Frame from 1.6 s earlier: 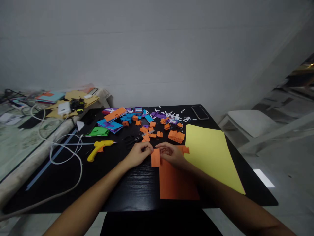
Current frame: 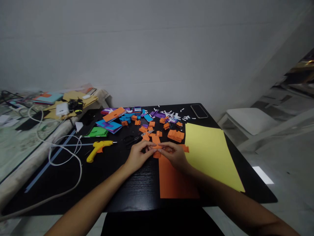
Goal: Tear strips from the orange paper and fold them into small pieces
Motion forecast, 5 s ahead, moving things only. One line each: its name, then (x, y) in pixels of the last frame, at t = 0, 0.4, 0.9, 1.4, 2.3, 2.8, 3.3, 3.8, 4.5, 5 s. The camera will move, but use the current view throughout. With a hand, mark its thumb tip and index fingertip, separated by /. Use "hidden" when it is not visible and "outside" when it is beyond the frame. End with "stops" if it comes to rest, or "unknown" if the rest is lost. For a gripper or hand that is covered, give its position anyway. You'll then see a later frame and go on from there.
orange paper strip: (156, 147) (157, 148) (156, 157) (155, 155) (155, 152) (156, 150) (156, 151) (157, 153) (156, 158) (154, 156)
right hand: (158, 149)/(158, 145) (158, 149)/(158, 147) (158, 149)/(158, 149) (156, 153)/(156, 144) (158, 150)/(160, 147) (159, 148)/(162, 144) (159, 149)/(161, 145) (159, 148)/(161, 148) (156, 151)/(157, 153) (157, 150)/(158, 152)

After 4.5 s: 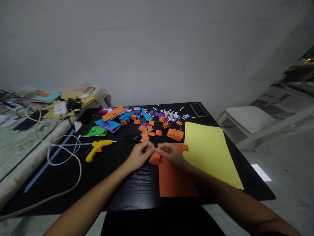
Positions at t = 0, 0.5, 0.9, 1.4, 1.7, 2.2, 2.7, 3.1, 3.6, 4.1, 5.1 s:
left hand: (156, 148)/(154, 151) (155, 146)/(153, 150) (152, 143)/(149, 148) (156, 149)/(155, 146) stops
right hand: (156, 150)/(157, 152) (156, 149)/(157, 151) (154, 158)/(155, 149) (156, 150)/(156, 146) (158, 148)/(157, 146) (158, 148)/(159, 148) stops

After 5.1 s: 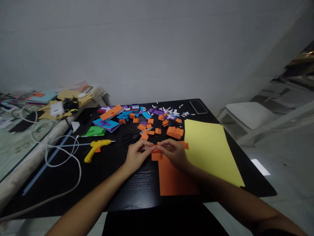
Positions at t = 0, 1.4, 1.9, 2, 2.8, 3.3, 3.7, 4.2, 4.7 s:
orange paper strip: (156, 153) (155, 153) (155, 155) (156, 155) (156, 155) (153, 154) (151, 156) stops

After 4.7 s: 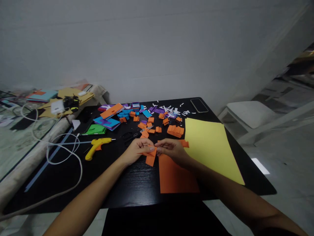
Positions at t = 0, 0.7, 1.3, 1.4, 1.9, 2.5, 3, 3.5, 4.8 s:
right hand: (156, 151)/(156, 146) (157, 149)/(157, 148) (155, 149)/(159, 150) (155, 150)/(159, 151) (155, 148)/(160, 149) (155, 150)/(159, 149) (155, 153)/(159, 152) (155, 150)/(160, 150) (156, 148)/(158, 145)

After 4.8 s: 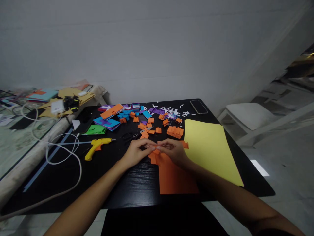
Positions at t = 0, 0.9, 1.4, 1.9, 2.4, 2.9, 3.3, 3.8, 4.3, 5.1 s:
orange paper strip: (155, 155) (155, 154) (154, 153) (155, 155) (156, 158) (155, 154) (155, 152) (154, 154) (155, 152) (156, 149)
left hand: (156, 148)/(156, 146) (156, 147)/(156, 147) (155, 147)/(156, 145) (155, 146)/(154, 150) (156, 149)/(156, 151) (155, 146)/(154, 149) (155, 146)/(154, 148) (155, 147)/(153, 150) stops

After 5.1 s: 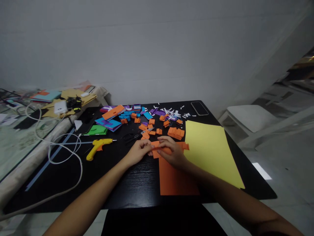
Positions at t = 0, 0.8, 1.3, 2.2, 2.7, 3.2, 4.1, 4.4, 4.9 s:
orange paper strip: (156, 149) (156, 152) (156, 157) (155, 159) (156, 150) (157, 151) (159, 153) stops
left hand: (156, 145)/(152, 151) (155, 146)/(154, 150) (155, 148)/(153, 147) (156, 147)/(156, 147) stops

